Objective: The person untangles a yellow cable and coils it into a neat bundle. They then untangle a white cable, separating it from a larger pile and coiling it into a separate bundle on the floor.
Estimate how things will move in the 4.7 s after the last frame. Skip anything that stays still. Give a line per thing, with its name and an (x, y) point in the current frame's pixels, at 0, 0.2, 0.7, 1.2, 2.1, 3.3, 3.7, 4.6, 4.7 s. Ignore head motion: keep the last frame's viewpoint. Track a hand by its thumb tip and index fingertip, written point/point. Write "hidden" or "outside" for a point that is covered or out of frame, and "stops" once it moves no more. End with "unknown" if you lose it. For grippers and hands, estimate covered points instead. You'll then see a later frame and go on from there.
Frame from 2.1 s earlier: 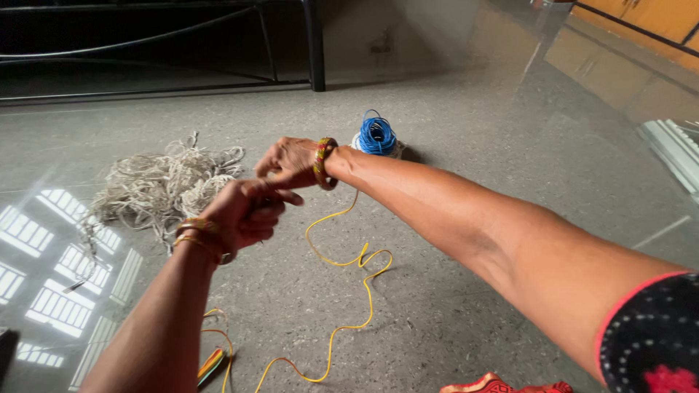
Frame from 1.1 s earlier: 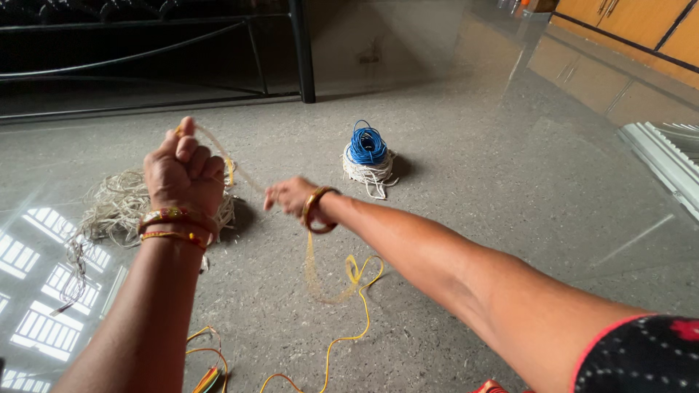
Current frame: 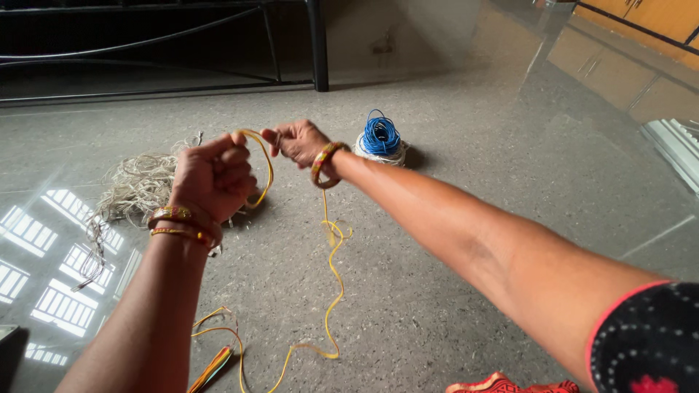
yellow cable: (325, 229) (329, 249) (299, 237) (283, 180) (275, 185) (266, 195) (209, 116) (237, 116) (200, 119)
left hand: (230, 136)/(234, 143) (188, 101)/(194, 115) (240, 183)/(245, 184) (218, 104)/(215, 115) (259, 147)/(263, 164) (260, 163)/(259, 180) (170, 96)/(188, 92) (200, 84)/(207, 84) (179, 90)/(189, 86)
right hand: (265, 134)/(273, 153) (256, 180)/(260, 204) (243, 185)/(258, 186) (249, 144)/(252, 153) (272, 139)/(282, 145) (256, 158)/(277, 162) (236, 171)/(236, 183) (249, 145)/(253, 165) (236, 180)/(250, 199)

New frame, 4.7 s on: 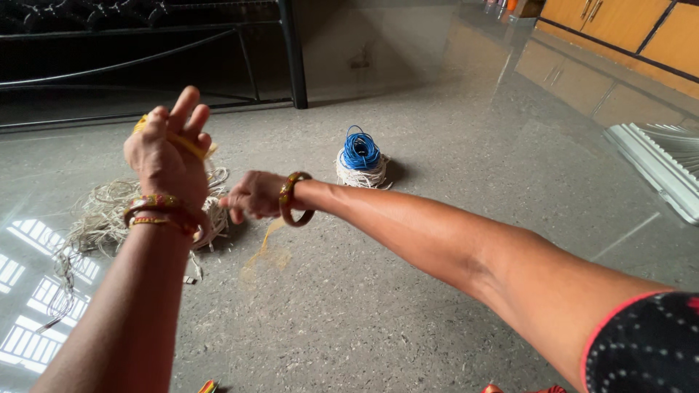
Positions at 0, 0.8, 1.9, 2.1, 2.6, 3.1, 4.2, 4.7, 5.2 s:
yellow cable: (183, 142) (199, 134) (196, 134) (175, 152) (243, 228) (263, 220) (239, 183) (207, 193) (221, 212)
left hand: (162, 114)/(172, 110) (145, 104)/(168, 115) (140, 107)/(144, 121) (168, 132)/(171, 133) (237, 193)/(239, 221) (254, 178)/(241, 205) (214, 160)/(213, 167) (196, 184)/(193, 195) (206, 176)/(209, 191)
right hand: (222, 201)/(237, 219) (227, 172)/(242, 198) (264, 145)/(276, 171) (228, 225)/(242, 238) (238, 201)/(258, 205) (258, 175)/(262, 180) (241, 162)/(242, 166) (214, 186)/(205, 184) (218, 191)/(222, 195)

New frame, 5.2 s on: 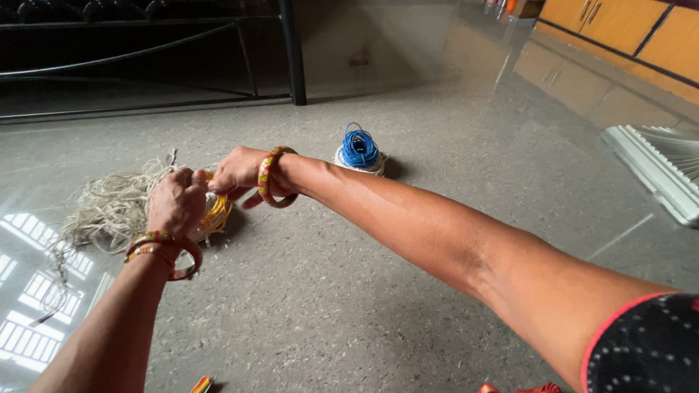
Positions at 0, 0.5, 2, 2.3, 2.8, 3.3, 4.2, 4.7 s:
yellow cable: (214, 207) (234, 195) (228, 199) (245, 191) (246, 193) (224, 187) (271, 190) (283, 179)
left hand: (200, 171)/(202, 186) (232, 174)/(219, 170) (210, 165)/(223, 185) (242, 170)/(228, 167) (242, 174)/(230, 175) (224, 162)/(222, 170) (265, 169)/(253, 170) (269, 155)/(263, 166)
right hand: (211, 186)/(215, 190) (222, 150)/(229, 158) (225, 158)/(226, 161) (234, 151)/(237, 161) (249, 171)/(247, 175) (226, 175)/(224, 184) (253, 160)/(255, 168) (283, 155)/(284, 163)

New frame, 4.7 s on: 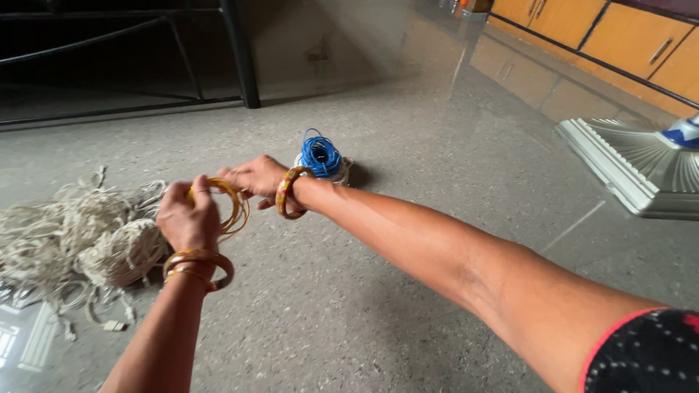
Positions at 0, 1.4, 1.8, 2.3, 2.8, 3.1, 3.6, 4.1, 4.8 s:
yellow cable: (222, 207) (332, 175) (342, 194) (336, 194) (317, 195) stops
thick wound bundle of white cable: (126, 253) (126, 253) (126, 253) (126, 253) (126, 253) (126, 253) (136, 241) (197, 293) (285, 324)
left hand: (204, 177)/(199, 190) (326, 197)/(304, 173) (359, 215)/(333, 193) (334, 226)/(322, 203) (232, 240)/(225, 227) (154, 296)/(159, 277) (108, 327)/(104, 310) (138, 312)/(132, 284) (165, 290)/(144, 291)
right hand: (223, 175)/(226, 183) (338, 162)/(337, 166) (340, 178)/(341, 176) (331, 200)/(336, 199) (270, 211)/(268, 211) (174, 252)/(172, 251) (123, 286)/(82, 265) (178, 326)/(177, 310) (241, 330)/(229, 329)

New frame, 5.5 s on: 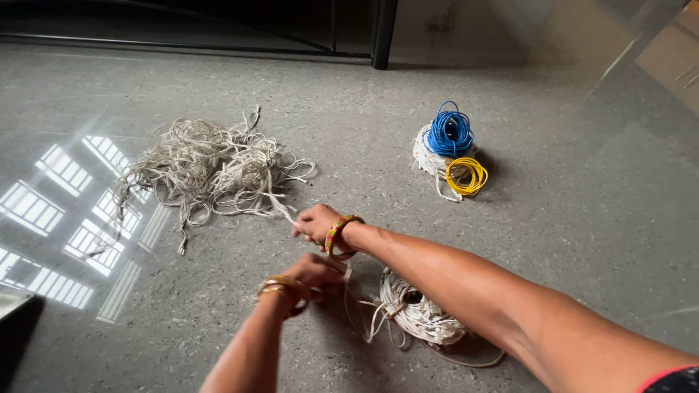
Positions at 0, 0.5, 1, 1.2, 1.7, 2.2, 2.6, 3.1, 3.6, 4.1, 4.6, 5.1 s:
loose tangled white cable: (246, 175) (250, 216) (273, 216) (269, 218) (288, 226) (285, 227) (284, 223) (286, 217) (296, 216) (295, 220) (307, 217) (289, 206)
left hand: (341, 276)/(342, 273) (290, 229)/(295, 227) (293, 235)/(274, 213) (303, 250)/(296, 223) (275, 248)/(259, 232) (287, 248)/(269, 232) (255, 215)/(247, 220) (259, 215)/(265, 218) (269, 218)/(258, 196) (286, 203)/(287, 201) (299, 185)/(298, 196) (208, 152)/(211, 156)
right hand: (297, 228)/(297, 237) (309, 241)/(309, 252) (306, 225)/(305, 233) (311, 214)/(312, 224) (347, 183)/(351, 192) (322, 239)/(324, 227) (308, 245)/(330, 216) (305, 237)/(313, 234) (318, 172)/(324, 171) (319, 197)/(324, 196) (327, 194)/(342, 193) (368, 145)/(389, 144)

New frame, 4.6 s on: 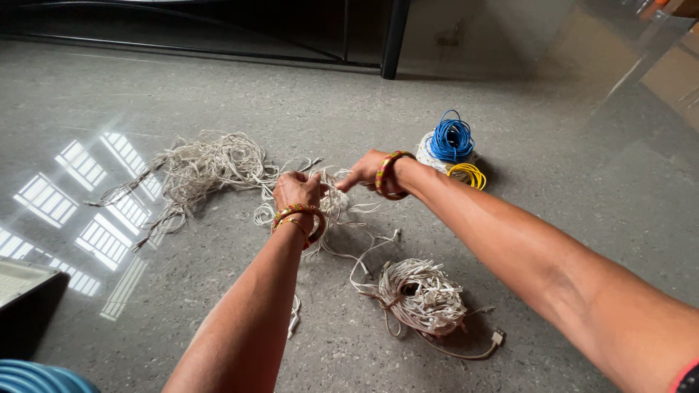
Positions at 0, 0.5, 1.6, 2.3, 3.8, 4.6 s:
loose tangled white cable: (322, 205) (306, 195) (315, 243) (321, 240) (326, 239) (324, 235)
left hand: (316, 175)/(314, 186) (238, 141)/(240, 145) (317, 174)/(318, 173) (343, 162)/(338, 157) (350, 175)/(353, 170) (299, 195)/(300, 196)
right hand: (340, 186)/(354, 186) (380, 143)/(399, 143) (418, 137)/(430, 141) (361, 146)/(358, 159) (376, 115)/(381, 119) (349, 117)/(361, 135)

